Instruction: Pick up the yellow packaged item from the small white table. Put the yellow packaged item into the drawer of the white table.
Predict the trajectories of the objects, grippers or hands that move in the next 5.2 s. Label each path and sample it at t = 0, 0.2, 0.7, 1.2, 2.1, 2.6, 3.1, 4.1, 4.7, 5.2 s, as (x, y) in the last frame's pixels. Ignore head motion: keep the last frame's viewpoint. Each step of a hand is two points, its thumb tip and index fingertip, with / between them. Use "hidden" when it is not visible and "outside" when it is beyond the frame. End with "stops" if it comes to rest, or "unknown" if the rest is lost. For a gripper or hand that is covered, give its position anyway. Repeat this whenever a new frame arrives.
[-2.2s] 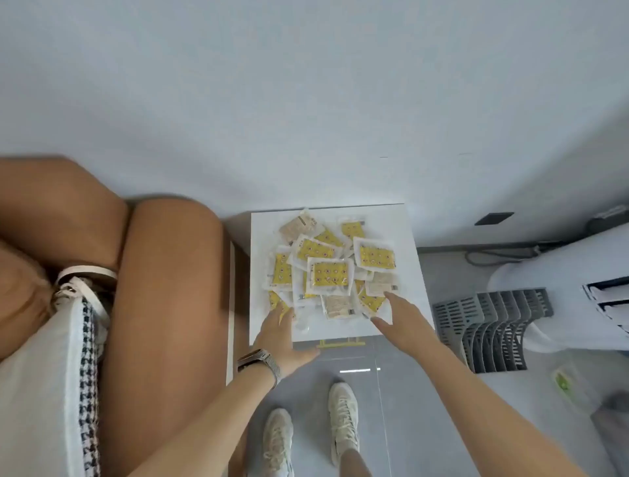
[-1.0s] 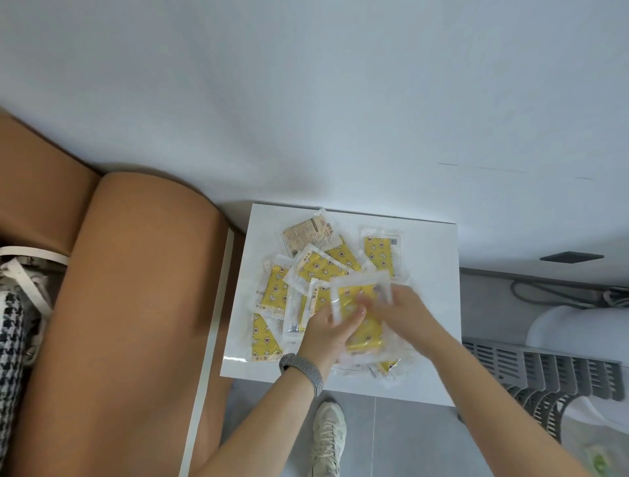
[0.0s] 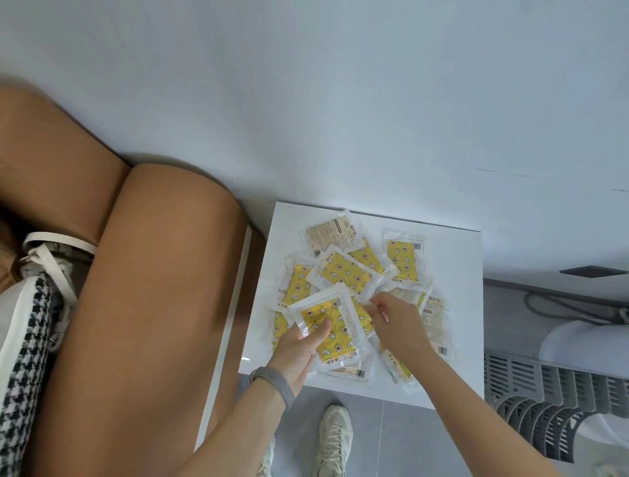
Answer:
yellow patterned packet: (329, 329) (327, 318) (295, 309) (283, 311) (290, 325) (264, 367) outside hidden hidden hidden
yellow patterned packet: (360, 317) (325, 303) hidden hidden hidden hidden hidden hidden hidden hidden
bunch of yellow patterned packets: (346, 272) (346, 272) (343, 273) (349, 271) (381, 276) (394, 336) outside hidden hidden hidden
left hand: (334, 323)/(330, 310) (330, 316)/(329, 299) (300, 301)/(301, 294) (291, 305)/(292, 299) (297, 315)/(298, 311) (272, 348)/(276, 339) outside unknown
right hand: (368, 300)/(367, 310) (352, 310)/(348, 318) (336, 274)/(353, 247) (342, 279)/(358, 273) (367, 276)/(383, 266) (385, 329)/(383, 316) outside unknown

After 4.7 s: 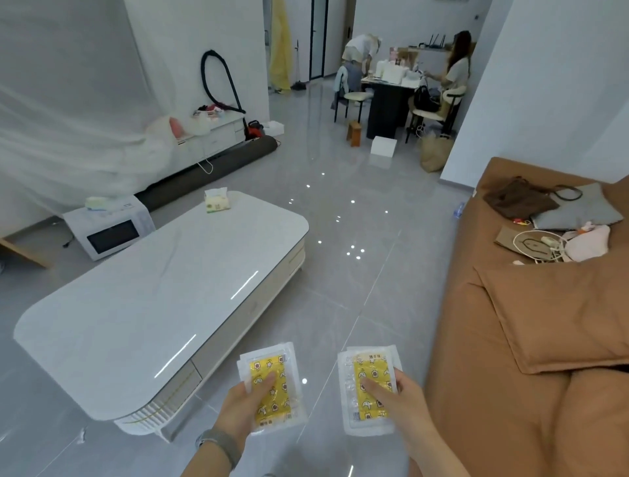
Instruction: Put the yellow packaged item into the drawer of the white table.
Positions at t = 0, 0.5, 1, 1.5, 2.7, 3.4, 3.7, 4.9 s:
yellow patterned packet: (271, 388) (239, 276) (234, 263) (237, 299) (245, 343) (240, 346) (238, 352) (240, 355)
bunch of yellow patterned packets: (371, 388) (317, 275) (296, 254) (278, 290) (276, 332) (286, 328) (254, 324) (254, 336)
white table drawer: (251, 310) (251, 310) (251, 310) (251, 310) (267, 309) (277, 317) stops
left hand: (275, 378)/(278, 379) (240, 266)/(243, 273) (233, 258)/(235, 264) (237, 295)/(237, 301) (243, 339)/(245, 343) (236, 343)/(233, 346) (237, 352)/(226, 355) (224, 344)/(217, 341)
right hand: (361, 384)/(363, 376) (308, 271)/(311, 267) (290, 251)/(290, 249) (274, 288)/(273, 288) (273, 333)/(266, 331) (284, 329)/(283, 325) (250, 318)/(248, 319) (266, 316)/(263, 317)

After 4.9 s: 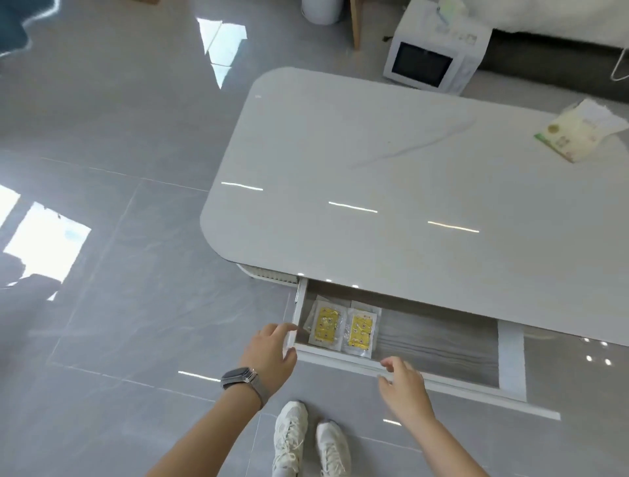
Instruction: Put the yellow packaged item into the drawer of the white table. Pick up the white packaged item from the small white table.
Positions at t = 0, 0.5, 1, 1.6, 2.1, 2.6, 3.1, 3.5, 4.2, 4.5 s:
left hand: (294, 341)/(299, 321) (40, 451)/(36, 387) outside unknown
right hand: (383, 375)/(381, 362) (237, 382)/(247, 339) outside unknown

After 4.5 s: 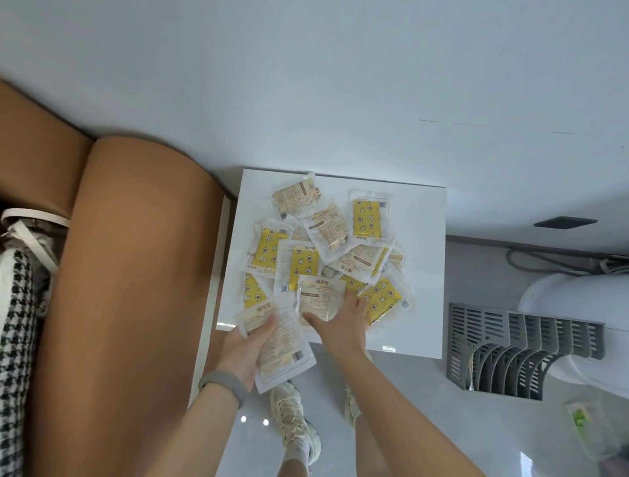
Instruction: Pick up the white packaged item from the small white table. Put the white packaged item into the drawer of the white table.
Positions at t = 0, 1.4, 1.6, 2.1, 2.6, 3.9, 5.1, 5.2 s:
white printed packet: (277, 344) (290, 355) (281, 355) (281, 349) (270, 354) outside hidden hidden
white printed packet: (319, 298) (286, 334) (282, 333) (282, 328) (275, 333) (36, 435) hidden hidden
bunch of yellow patterned packets: (381, 299) (378, 301) (378, 300) (391, 334) (356, 291) (154, 403) hidden hidden
left hand: (279, 318)/(278, 315) (293, 330)/(297, 325) (283, 331)/(290, 328) (281, 328)/(285, 323) (270, 333)/(277, 325) outside unknown
right hand: (305, 311)/(346, 290) (382, 296)/(410, 315) (368, 286)/(413, 307) (386, 321)/(389, 333) (339, 282)/(358, 295) (68, 476)/(123, 385) unknown

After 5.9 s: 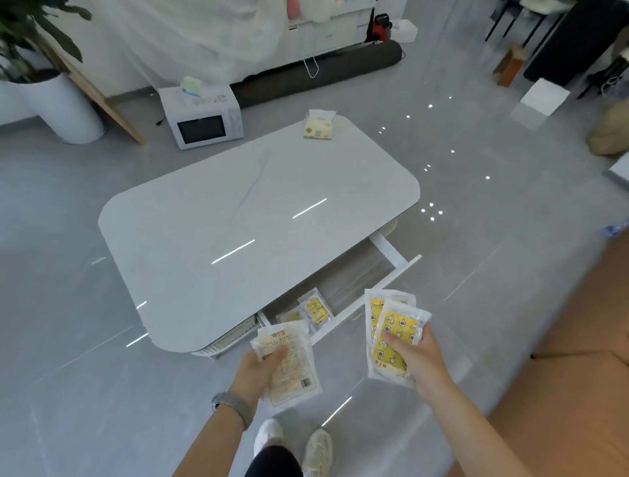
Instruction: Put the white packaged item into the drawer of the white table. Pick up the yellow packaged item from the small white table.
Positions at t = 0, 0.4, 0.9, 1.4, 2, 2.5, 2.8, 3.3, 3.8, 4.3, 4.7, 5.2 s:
white printed packet: (288, 365) (280, 317) (292, 316) (295, 318) (294, 318) (296, 311) (296, 311) hidden hidden hidden hidden hidden
bunch of yellow patterned packets: (395, 340) (355, 298) (325, 294) (322, 302) (314, 308) (316, 303) (316, 303) hidden hidden hidden hidden hidden
left hand: (286, 347)/(289, 348) (278, 305)/(281, 311) (291, 312)/(278, 312) (294, 312)/(290, 317) (300, 321)/(283, 322) (306, 322)/(297, 320) unknown
right hand: (381, 333)/(393, 319) (346, 300)/(363, 288) (317, 295)/(321, 293) (314, 302)/(318, 296) (308, 309)/(324, 298) (337, 295)/(336, 291) unknown

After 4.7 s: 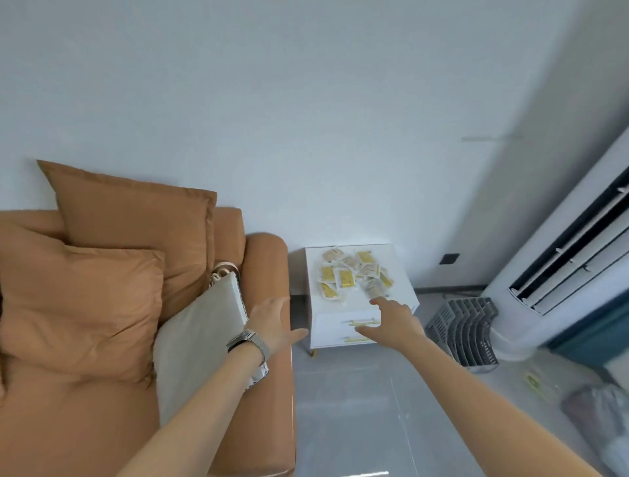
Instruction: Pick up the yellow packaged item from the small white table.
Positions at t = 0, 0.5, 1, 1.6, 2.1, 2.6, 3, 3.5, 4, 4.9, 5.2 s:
white printed packet: (374, 289) (374, 289) (374, 289) (376, 287) (376, 297) (352, 285) (329, 287) (334, 281) (314, 287) (317, 287) (321, 286)
yellow patterned packet: (327, 273) (327, 273) (327, 273) (327, 273) (327, 273) (327, 273) (327, 273) (327, 273) (331, 275) (336, 287) (338, 289)
left hand: (307, 329)/(287, 295) (355, 294)/(339, 266) (361, 258)/(348, 247) (368, 284)/(355, 277) (370, 290)/(360, 290) (357, 284)/(355, 285) (335, 281)/(333, 284) (336, 274)/(336, 279) (318, 273)/(315, 286) (319, 277)/(319, 284) (325, 273)/(322, 285)
right hand: (357, 324)/(371, 298) (396, 301)/(413, 286) (395, 262)/(400, 254) (377, 290)/(389, 286) (381, 298)/(384, 301) (359, 277)/(362, 282) (346, 279)/(359, 281) (343, 278)/(341, 284) (324, 272)/(343, 265) (333, 285)/(339, 285) (334, 283)/(340, 284)

